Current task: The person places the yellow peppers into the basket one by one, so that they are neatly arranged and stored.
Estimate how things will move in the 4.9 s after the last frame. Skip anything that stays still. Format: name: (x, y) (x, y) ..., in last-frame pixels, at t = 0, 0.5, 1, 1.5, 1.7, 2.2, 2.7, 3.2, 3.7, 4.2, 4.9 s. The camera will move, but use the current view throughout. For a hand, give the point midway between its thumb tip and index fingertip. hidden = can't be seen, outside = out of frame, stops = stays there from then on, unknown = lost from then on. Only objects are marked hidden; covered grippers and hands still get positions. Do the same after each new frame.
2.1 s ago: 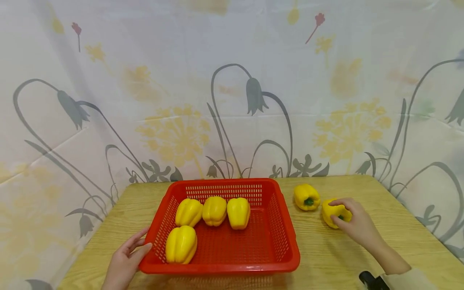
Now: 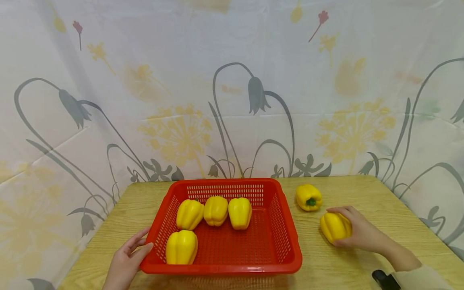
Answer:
yellow bell pepper: (335, 227) (335, 224) (332, 216) (326, 207) (322, 205) (310, 200) (295, 198) (279, 197) (259, 199) (240, 205) (218, 216)
right hand: (330, 226) (329, 222) (326, 215) (319, 206) (315, 203) (304, 200) (288, 197) (272, 196) (252, 199) (234, 204) (214, 218)

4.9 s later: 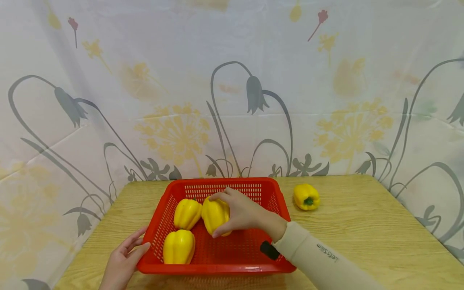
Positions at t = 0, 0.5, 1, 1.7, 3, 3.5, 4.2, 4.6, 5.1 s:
yellow bell pepper: (216, 216) (215, 236) (211, 244) stops
right hand: (212, 217) (209, 237) (214, 237) (215, 221) (245, 196) (263, 195) (288, 198) (300, 202) (312, 199)

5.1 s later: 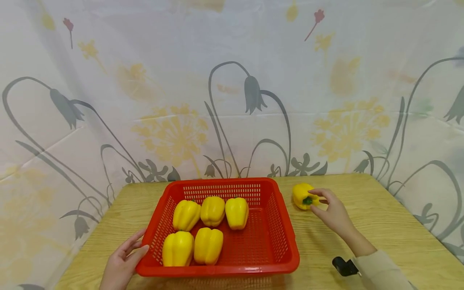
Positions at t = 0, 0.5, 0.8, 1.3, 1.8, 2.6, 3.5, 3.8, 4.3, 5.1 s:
yellow bell pepper: (304, 197) (305, 197) (308, 198) (311, 206) (311, 210) (312, 212) (307, 196) (300, 194) (283, 194) (252, 196)
right hand: (311, 199) (312, 195) (314, 194) (314, 200) (312, 208) (312, 210) (305, 193) (299, 191) (283, 191) (253, 194)

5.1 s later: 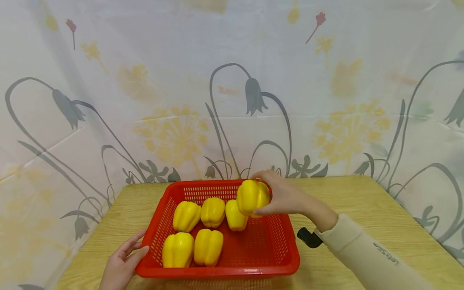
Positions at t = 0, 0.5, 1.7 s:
yellow bell pepper: (253, 198) (239, 210) hidden
right hand: (253, 196) (239, 207) unknown

